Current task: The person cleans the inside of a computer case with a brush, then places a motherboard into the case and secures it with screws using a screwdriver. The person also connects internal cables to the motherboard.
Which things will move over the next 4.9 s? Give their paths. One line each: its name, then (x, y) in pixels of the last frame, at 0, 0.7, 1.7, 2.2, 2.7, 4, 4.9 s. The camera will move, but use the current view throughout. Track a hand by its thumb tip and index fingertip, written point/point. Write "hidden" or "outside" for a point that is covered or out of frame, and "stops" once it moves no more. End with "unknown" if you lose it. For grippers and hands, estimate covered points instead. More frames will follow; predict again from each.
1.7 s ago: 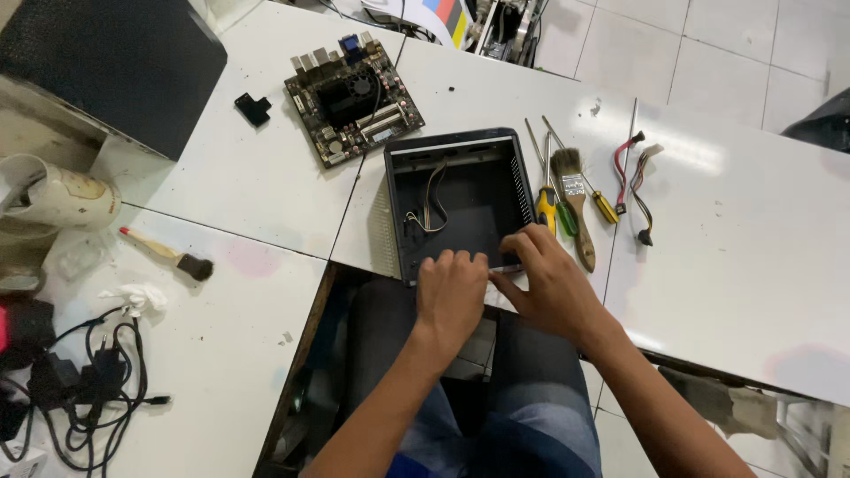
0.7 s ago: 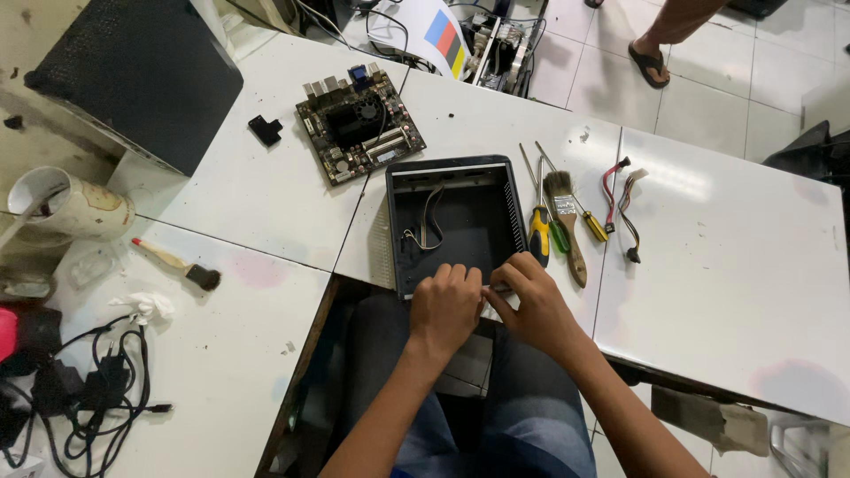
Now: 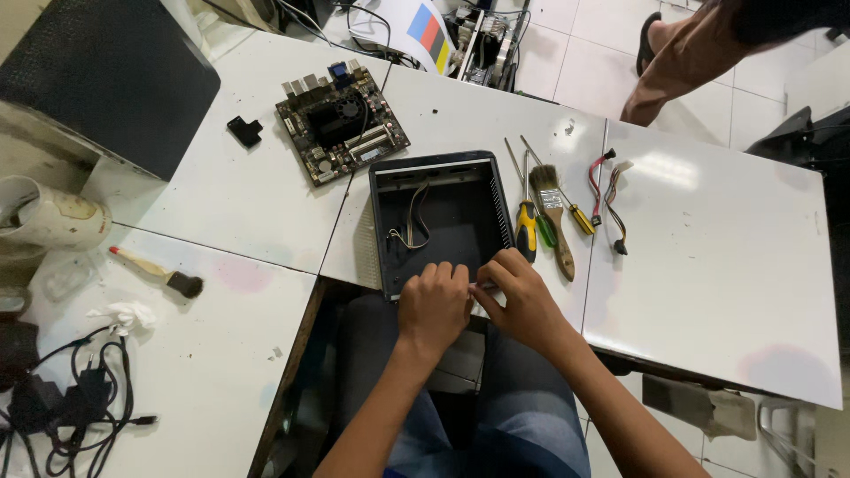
left hand: (469, 292)/(458, 289) (465, 294)/(458, 286) (453, 293)/(436, 291) stops

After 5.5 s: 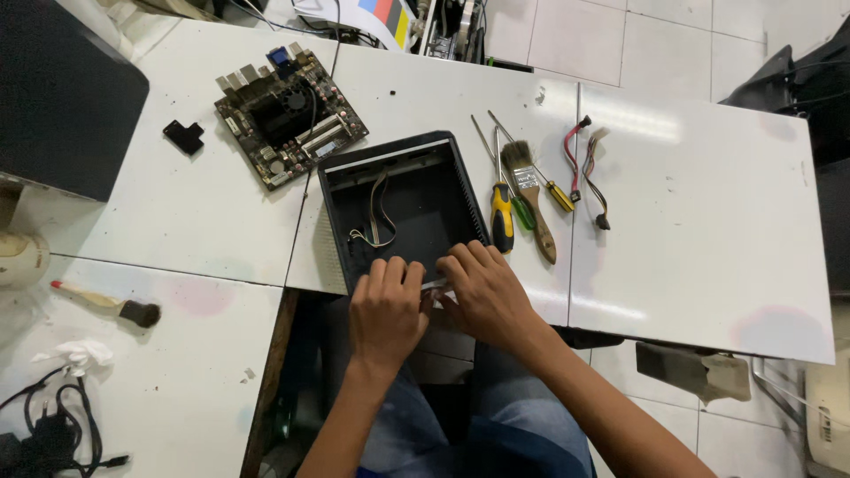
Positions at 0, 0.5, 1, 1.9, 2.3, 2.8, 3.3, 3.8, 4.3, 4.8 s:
left hand: (426, 286)/(416, 282) (447, 291)/(429, 290) (437, 290)/(428, 291) (431, 285)/(408, 299) (432, 284)/(411, 290) (413, 280)/(409, 292) (439, 289)/(404, 289) (440, 291)/(403, 289) (451, 283)/(430, 277) (460, 276)/(433, 283)
right hand: (441, 296)/(438, 271) (465, 270)/(459, 257) (444, 270)/(444, 271) (426, 270)/(445, 286) (422, 264)/(441, 280) (423, 253)/(439, 273) (437, 271)/(440, 280) (453, 262)/(453, 272) (460, 259)/(461, 267) (459, 252)/(459, 266)

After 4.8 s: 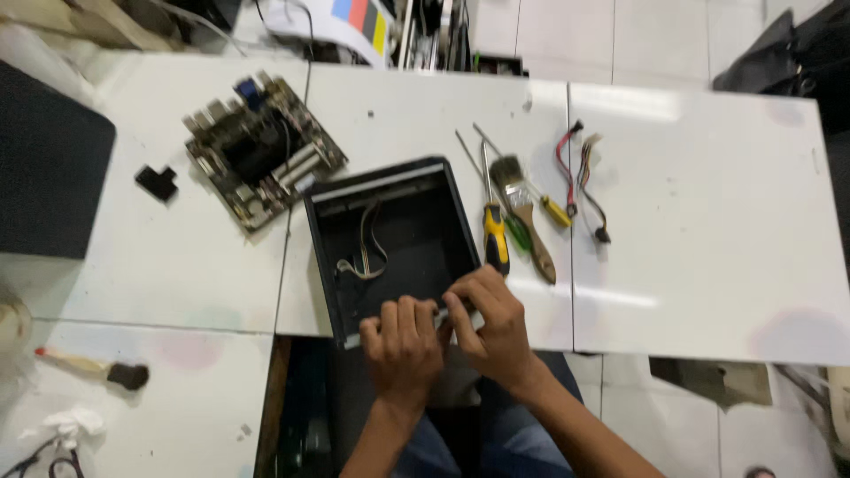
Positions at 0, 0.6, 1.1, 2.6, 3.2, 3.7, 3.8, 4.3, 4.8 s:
wide brown wooden-handled brush: (522, 210) (522, 210) (522, 210) (375, 244) (364, 244) (440, 300) (406, 270) (372, 229) (370, 206)
left hand: (456, 312)/(428, 318) (460, 315)/(428, 315) (453, 318)/(413, 326) (451, 327)/(415, 324) (456, 334)/(418, 328) stops
right hand: (451, 291)/(453, 304) (484, 277)/(477, 284) (537, 249)/(544, 222) (385, 242)/(388, 248) (379, 241)/(374, 238) (451, 290)/(448, 284) (420, 263)/(417, 261) (384, 225)/(383, 219) (388, 216)/(371, 206)

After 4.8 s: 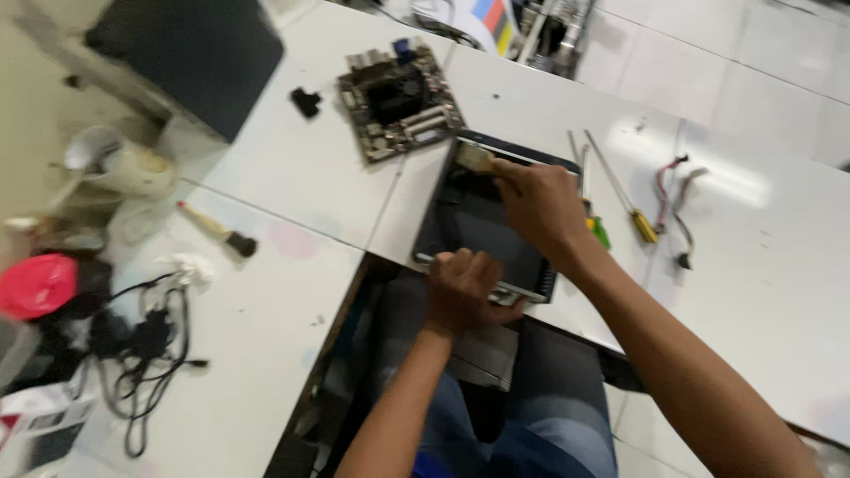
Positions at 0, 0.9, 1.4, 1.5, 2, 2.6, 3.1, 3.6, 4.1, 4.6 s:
wide brown wooden-handled brush: (489, 163) (556, 209) (544, 262) (521, 249) (533, 242) (534, 251) hidden hidden hidden hidden
right hand: (499, 177)/(486, 165) (580, 214)/(587, 221) (562, 266)/(559, 266) (537, 250)/(539, 250) (523, 231)/(530, 228) (516, 212)/(538, 223) (528, 175)/(542, 179) (524, 193)/(536, 201) (525, 169)/(537, 178) (552, 177)/(560, 197)

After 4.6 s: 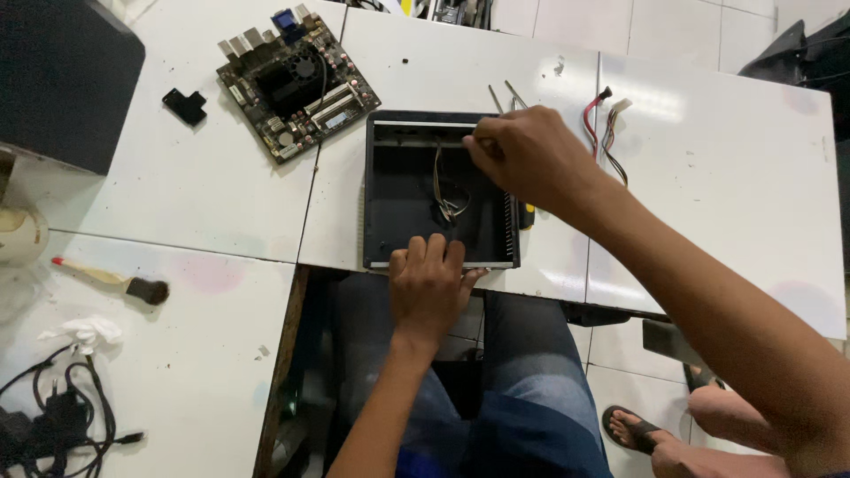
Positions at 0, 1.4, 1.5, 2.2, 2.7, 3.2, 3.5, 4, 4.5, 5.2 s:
open black computer case: (441, 191) (442, 190) (443, 189) (445, 191) (449, 196) (447, 190) (445, 198) (456, 196) (449, 191) (459, 194)
wide brown wooden-handled brush: hidden (422, 175) (422, 178) (439, 157) (413, 180) (519, 151) (479, 154) (535, 150) (437, 164) (421, 182)
left hand: (483, 277)/(454, 260) (451, 271)/(434, 256) (455, 270)/(434, 257) (453, 269)/(436, 255) (454, 269)/(438, 264) (454, 271)/(433, 259) (462, 275)/(441, 267) (462, 277)/(441, 266) (457, 271)/(445, 266) (466, 269)/(449, 263)
right hand: (470, 142)/(484, 162) (443, 149)/(435, 168) (446, 148)/(439, 163) (449, 163)/(446, 160) (411, 179)/(410, 178) (528, 155)/(526, 154) (488, 160)/(484, 164) (556, 151)/(550, 158) (439, 175)/(434, 179) (412, 175)/(421, 192)

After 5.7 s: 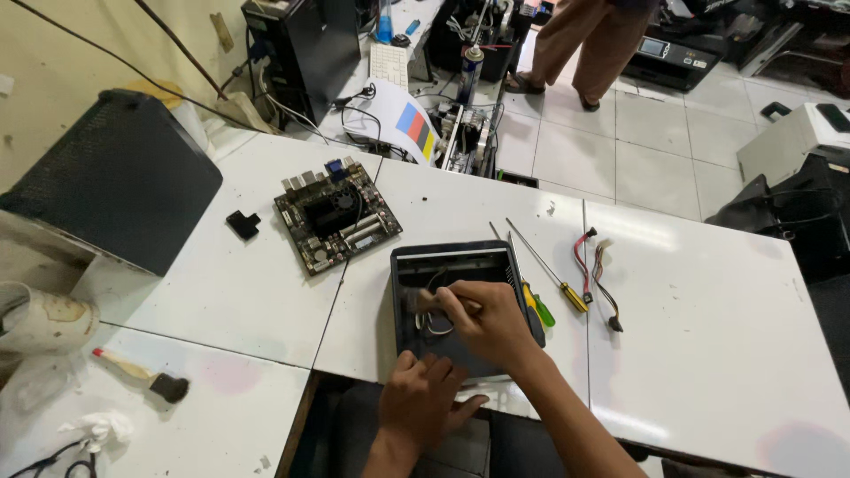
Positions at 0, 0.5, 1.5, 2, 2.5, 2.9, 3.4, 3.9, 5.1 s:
open black computer case: (461, 315) (458, 318) (463, 311) (465, 308) (457, 312) (458, 312) (454, 319) (451, 324) (445, 324)
wide brown wooden-handled brush: (436, 301) (443, 323) (457, 351) (477, 320) (496, 290) (427, 326) (421, 302) (420, 302) (492, 280)
left hand: (487, 393)/(457, 382) (474, 378)/(443, 387) unknown
right hand: (440, 292)/(451, 317) (448, 301)/(453, 329) (452, 328)/(491, 339) (502, 307)/(527, 325) (495, 314)/(494, 307) (437, 332)/(434, 330) (426, 300)/(435, 311) (422, 298)/(443, 320) (500, 294)/(498, 280)

